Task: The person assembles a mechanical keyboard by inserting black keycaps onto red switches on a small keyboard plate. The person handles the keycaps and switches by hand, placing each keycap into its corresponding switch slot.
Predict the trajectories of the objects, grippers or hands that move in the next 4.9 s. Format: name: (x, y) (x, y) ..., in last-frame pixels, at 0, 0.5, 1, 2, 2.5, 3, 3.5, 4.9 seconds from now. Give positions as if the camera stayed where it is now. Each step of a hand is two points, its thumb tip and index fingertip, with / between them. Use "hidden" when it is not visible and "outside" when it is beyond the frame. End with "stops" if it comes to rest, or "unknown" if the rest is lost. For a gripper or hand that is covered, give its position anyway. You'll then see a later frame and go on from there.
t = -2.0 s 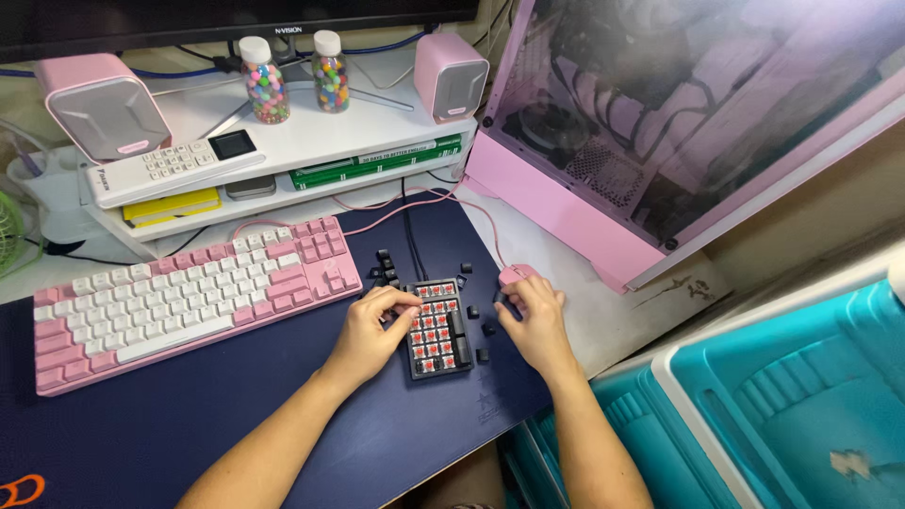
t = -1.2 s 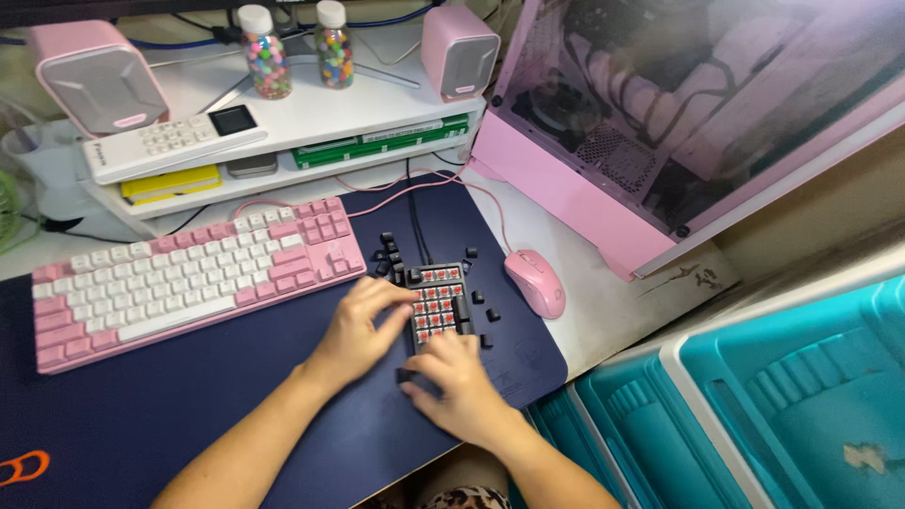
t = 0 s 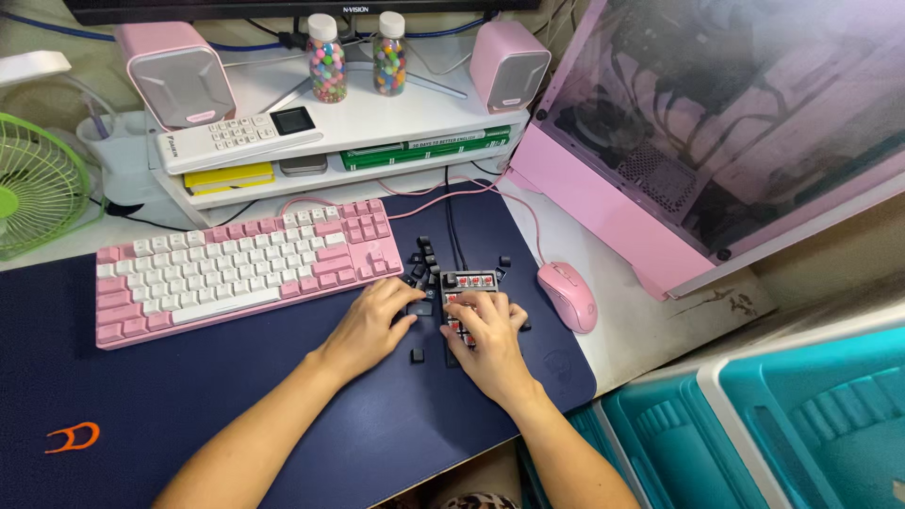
wide black keycap: (420, 308) (446, 334) (458, 342) (470, 355) (473, 353) (470, 357) (467, 356) (461, 352)
left hand: (412, 322)/(419, 296) (436, 348)/(441, 326) (447, 357)/(451, 340) (458, 370)/(459, 350) (459, 367)/(460, 351) (459, 370)/(460, 357) (457, 368)/(456, 361) (454, 366)/(451, 345)
right hand: (444, 334)/(446, 311) (456, 350)/(458, 327) (466, 358)/(471, 338) (475, 368)/(482, 348) (475, 367)/(477, 347) (474, 370)/(476, 350) (474, 367)/(473, 353) (474, 362)/(475, 348)

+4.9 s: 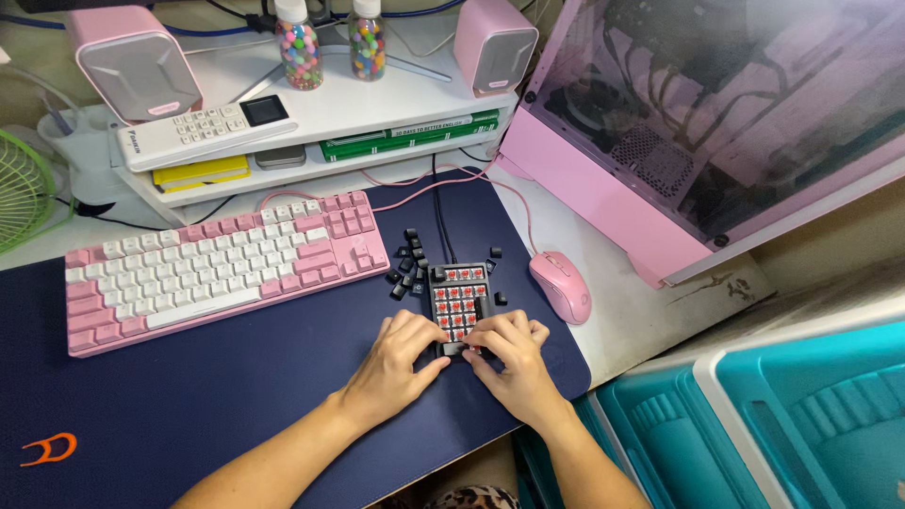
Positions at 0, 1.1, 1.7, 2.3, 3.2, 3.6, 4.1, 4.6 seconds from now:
black keycap: hidden (402, 291) (387, 327) hidden hidden hidden hidden hidden
black keycap: hidden hidden hidden hidden (403, 316) (407, 319) (409, 322) (430, 347)
left hand: (445, 363)/(442, 343) (400, 302)/(408, 278) (390, 337)/(394, 316) (410, 304)/(420, 278) (406, 329)/(412, 297) (406, 332)/(411, 300) (406, 335)/(412, 304) (419, 359)/(421, 348)
right hand: (466, 359)/(468, 344) (435, 328)/(434, 319) (419, 363)/(418, 346) (431, 341)/(434, 323) (418, 339)/(412, 316) (422, 339)/(417, 320) (419, 339)/(417, 315) (430, 359)/(431, 337)

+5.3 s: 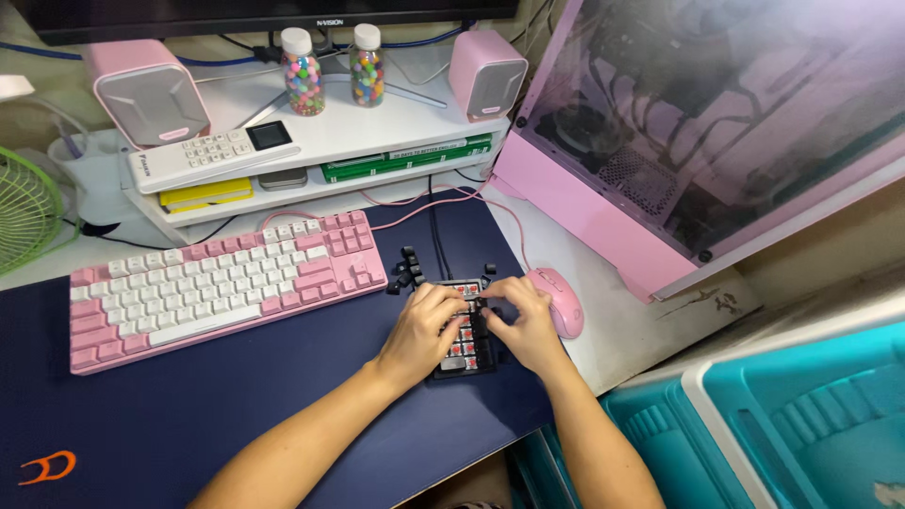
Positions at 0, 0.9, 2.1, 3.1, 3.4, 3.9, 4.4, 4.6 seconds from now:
left hand: (462, 321)/(465, 307) (473, 311)/(474, 305) (471, 313)/(475, 306) (408, 316)/(412, 305) (416, 320)/(420, 312) (415, 312)/(422, 304) (417, 334)/(427, 313) (418, 336)/(427, 314)
right hand: (482, 315)/(484, 298) (484, 308)/(484, 300) (497, 319)/(485, 310) (449, 304)/(446, 296) (447, 306)/(449, 300) (432, 333)/(428, 311) (429, 340)/(429, 321) (428, 341)/(430, 322)

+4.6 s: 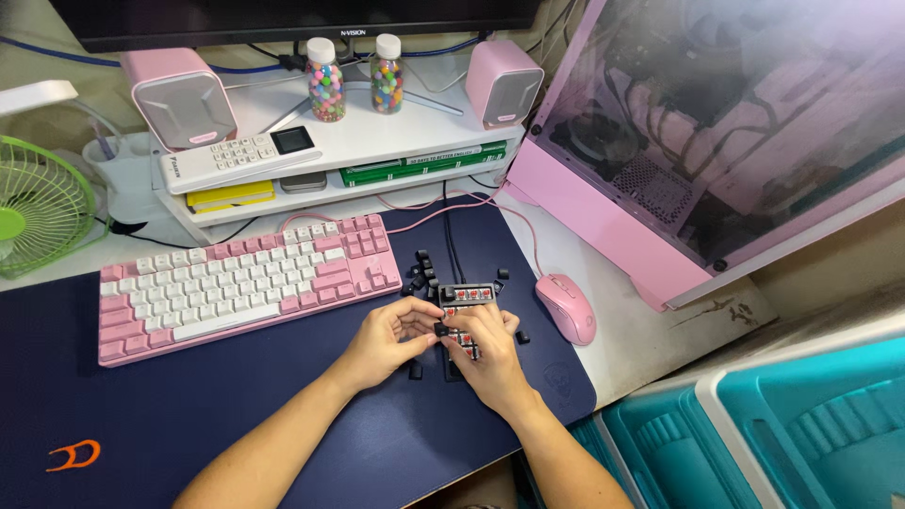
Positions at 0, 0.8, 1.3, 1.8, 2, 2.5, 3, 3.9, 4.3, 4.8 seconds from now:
black keycap: (441, 329) (452, 333) (451, 334) (455, 338) (455, 349) stops
left hand: (433, 338)/(442, 317) (440, 346)/(449, 323) (442, 349)/(448, 327) (446, 348)/(449, 331) (447, 358)/(451, 343) (450, 365)/(451, 349) (449, 364)/(452, 350) (446, 358)/(449, 351) stops
right hand: (444, 344)/(446, 325) (450, 347)/(460, 319) (448, 350)/(457, 329) (458, 353)/(458, 333) (458, 361)/(458, 343) (459, 365)/(457, 350) (458, 361)/(456, 351) (456, 362)/(461, 359) (456, 358)/(463, 356) (464, 357)/(460, 353)

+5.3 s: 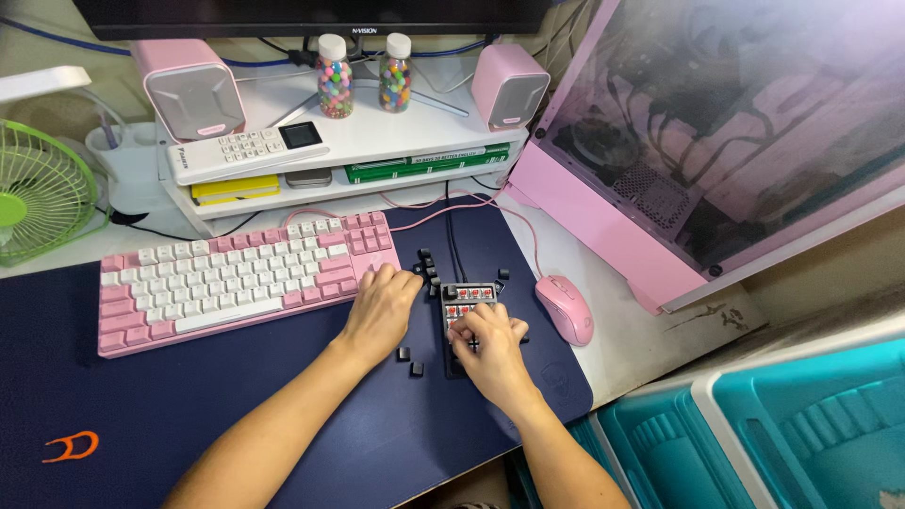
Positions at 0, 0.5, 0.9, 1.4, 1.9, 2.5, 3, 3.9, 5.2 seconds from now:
black keycap: hidden (420, 310) (420, 306) (426, 314) (442, 331) (443, 335) (450, 336) (467, 287) (464, 288)
left hand: (401, 298)/(418, 279) (421, 322)/(414, 295) (431, 318)/(412, 298) (428, 322)/(424, 311) (436, 344)/(439, 319) (438, 347)/(441, 327) (444, 347)/(444, 331) (460, 301)/(464, 278) (459, 299)/(461, 281)
right hand: (451, 336)/(457, 338) (453, 336)/(459, 337) (453, 337)/(457, 338) (452, 340)/(454, 329) (444, 348)/(446, 324) (444, 349)/(446, 329) (450, 350)/(454, 329) (468, 300)/(473, 286) (466, 296)/(468, 291)

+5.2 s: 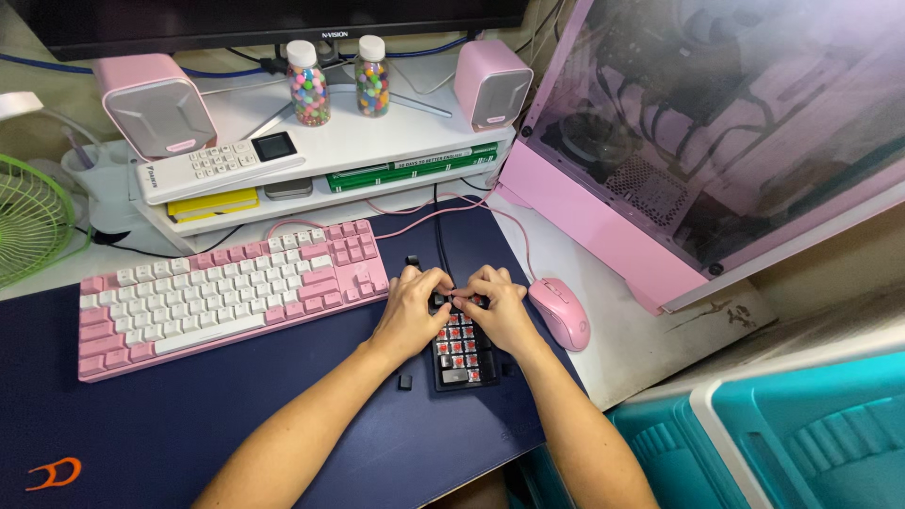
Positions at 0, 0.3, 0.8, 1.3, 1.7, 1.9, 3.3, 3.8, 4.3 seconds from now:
black keycap: hidden hidden hidden hidden hidden hidden (412, 299) (428, 317) (434, 313)
left hand: (447, 309)/(448, 291) (448, 308)/(451, 284) (433, 305)/(440, 280) (434, 309)/(439, 283) (441, 307)/(444, 283) (437, 300)/(439, 279) (410, 313)/(412, 297) (425, 333)/(426, 315) (422, 320)/(425, 309)
right hand: (455, 306)/(457, 300) (453, 306)/(458, 303) (466, 297)/(461, 290) (456, 309)/(455, 294) (456, 309)/(455, 294) (454, 306)/(455, 297) (462, 296)/(462, 291) (435, 323)/(432, 310) (432, 328)/(437, 314)

